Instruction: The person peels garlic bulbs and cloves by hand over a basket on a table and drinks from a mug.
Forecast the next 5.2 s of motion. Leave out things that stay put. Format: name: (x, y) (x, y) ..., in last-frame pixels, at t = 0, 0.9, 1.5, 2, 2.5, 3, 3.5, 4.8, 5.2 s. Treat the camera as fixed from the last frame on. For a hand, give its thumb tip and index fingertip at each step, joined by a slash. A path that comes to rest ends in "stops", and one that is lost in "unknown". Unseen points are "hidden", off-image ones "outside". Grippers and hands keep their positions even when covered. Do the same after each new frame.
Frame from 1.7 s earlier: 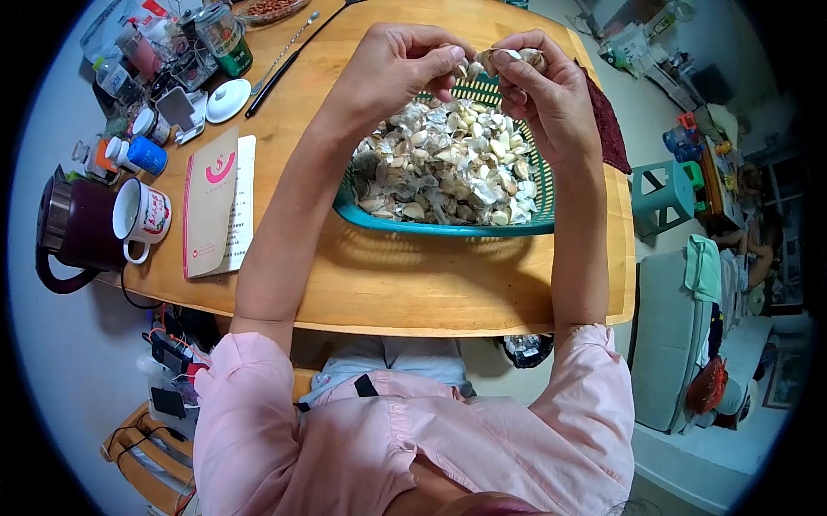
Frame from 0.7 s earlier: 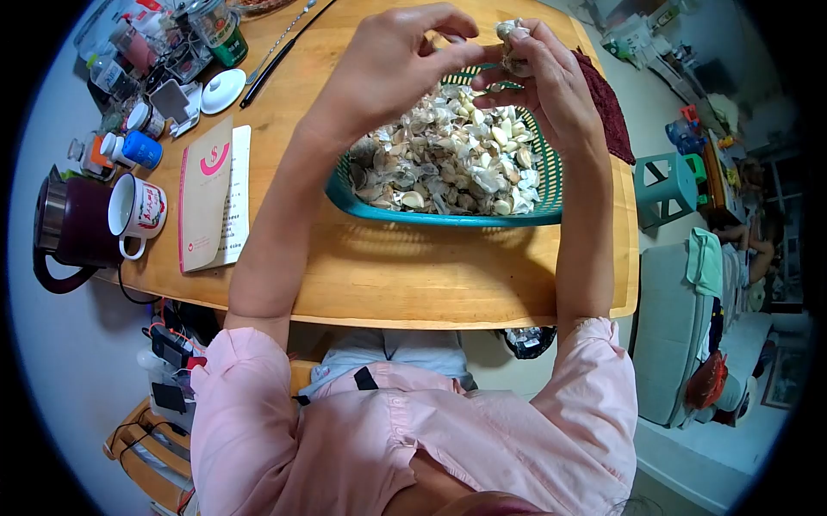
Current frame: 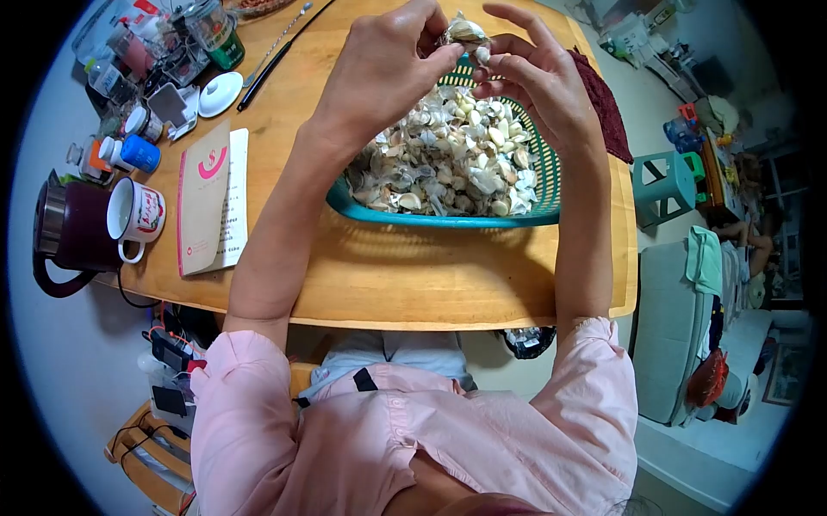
teal plastic basket of garlic: (443, 146) (443, 146) (443, 146) (443, 146) (443, 146) (443, 146) (443, 146) (443, 146) (447, 181)
partly split garlic bulb: (465, 36) (479, 56) (459, 39) (456, 46) (454, 53) (432, 105) (475, 101) hidden hidden
left hand: (455, 52)/(432, 43) (472, 61)/(461, 61) (453, 43)/(446, 43) (488, 37)/(481, 60) (446, 29)/(455, 67) (433, 69)/(437, 91) (456, 71)/(478, 88) (477, 96)/(483, 78) (389, 260)/(404, 243)
right hand: (488, 48)/(481, 30) (500, 43)/(483, 57) (494, 37)/(488, 50) (494, 36)/(465, 50) (476, 47)/(454, 57) (458, 70)/(435, 97) (504, 109)/(486, 92) (521, 99)/(508, 98) (500, 184)/(479, 175)

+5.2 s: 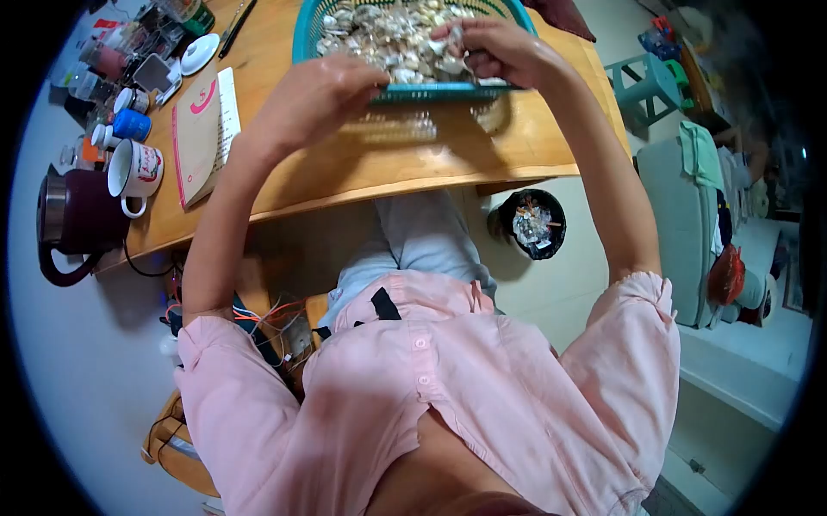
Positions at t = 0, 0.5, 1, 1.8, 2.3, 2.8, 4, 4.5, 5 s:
teal plastic basket of garlic: (411, 41) (382, 90) (373, 91) (362, 92) (386, 87) (401, 106) (408, 93) (397, 75) (382, 54)
left hand: (372, 99)/(381, 82) (325, 156)/(326, 130) (312, 175)/(300, 125) (314, 170)/(298, 129) (315, 168)/(304, 129) (318, 173)/(310, 122) (336, 148)/(337, 133) (269, 51)/(250, 30) (312, 123)/(297, 106)
right hand: (458, 36)/(438, 35) (422, 30)/(433, 24) (368, 45)/(380, 45) (353, 67)/(355, 52) (362, 68)/(414, 59) (644, 75)/(643, 90) (606, 227)/(618, 225) (613, 202)/(608, 188) (632, 182)/(629, 165)

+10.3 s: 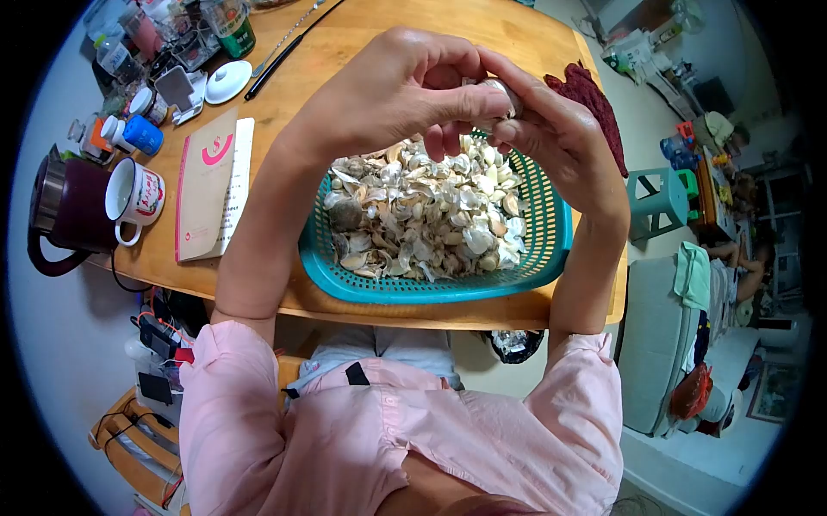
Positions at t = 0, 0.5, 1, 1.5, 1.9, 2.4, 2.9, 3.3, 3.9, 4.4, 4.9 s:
whole white garlic bulb: (496, 101) (496, 111) (503, 90) (495, 100) (508, 119) (553, 98) (559, 84) (551, 82) (575, 85) (561, 111) (542, 146)
left hand: (503, 99)/(492, 101) (499, 96)/(482, 96) (514, 87)/(500, 76) (504, 76)/(493, 90) (499, 81)/(484, 106) (454, 100)/(462, 101) (413, 71)/(421, 62) (478, 42)/(484, 51) (477, 33)/(425, 77) (524, 104)/(487, 78) (546, 125)/(518, 91)
right hand: (496, 134)/(485, 57) (507, 135)/(489, 81) (480, 119)/(502, 68) (469, 128)/(510, 81) (502, 160)/(527, 85) (548, 128)/(548, 67) (555, 109)/(557, 56) (562, 83)/(536, 55) (555, 103)/(564, 66) (510, 118)/(483, 104) (496, 131)/(485, 114)

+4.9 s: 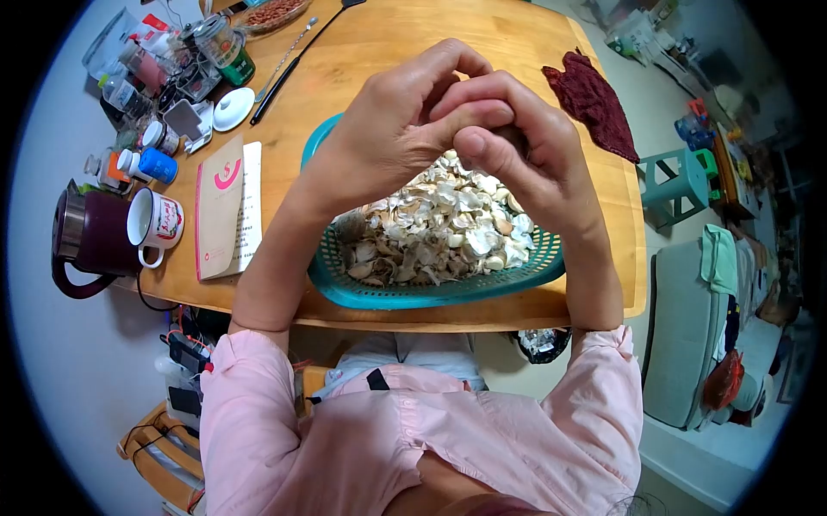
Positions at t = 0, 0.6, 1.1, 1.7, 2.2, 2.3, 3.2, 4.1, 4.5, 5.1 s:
whole white garlic bulb: (509, 139) hidden hidden (497, 105) (495, 85) (501, 89) (480, 95) (473, 101) (467, 109) (461, 134)
left hand: (506, 117)/(486, 86) (499, 136)/(493, 84) (495, 125)/(503, 91) (493, 115)/(494, 79) (444, 102)/(446, 93) (456, 110)/(460, 97) (467, 103)/(474, 77) (455, 116)/(469, 86) (447, 115)/(456, 89) (443, 155)/(450, 125)
right hand: (456, 132)/(447, 116) (449, 136)/(451, 108) (456, 120)/(456, 114) (564, 51)/(472, 44) (500, 107)/(486, 61) (499, 119)/(492, 61) (466, 129)/(488, 73) (459, 126)/(477, 79) (452, 138)/(467, 88) (447, 160)/(457, 113)

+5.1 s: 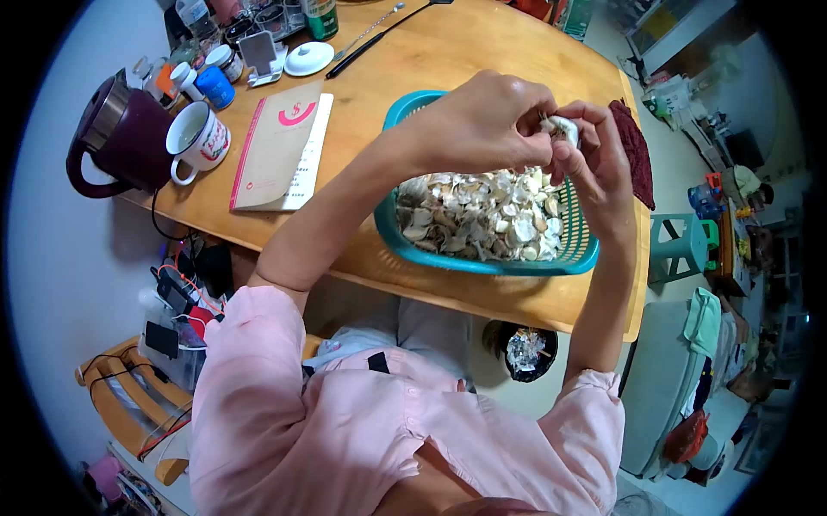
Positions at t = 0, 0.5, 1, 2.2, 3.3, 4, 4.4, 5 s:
left hand: (543, 143)/(548, 124) (510, 173)/(505, 156) (507, 125)/(510, 122) (530, 112)/(525, 119) (508, 120)/(517, 105) (498, 114)/(501, 106) (514, 106)/(513, 110) (510, 113)/(515, 101)
right hand: (550, 145)/(559, 116) (515, 156)/(513, 153) (509, 109)/(506, 127) (537, 110)/(521, 95) (539, 127)/(535, 117) (516, 168)/(524, 150) (519, 118)/(531, 106) (525, 115)/(521, 106)

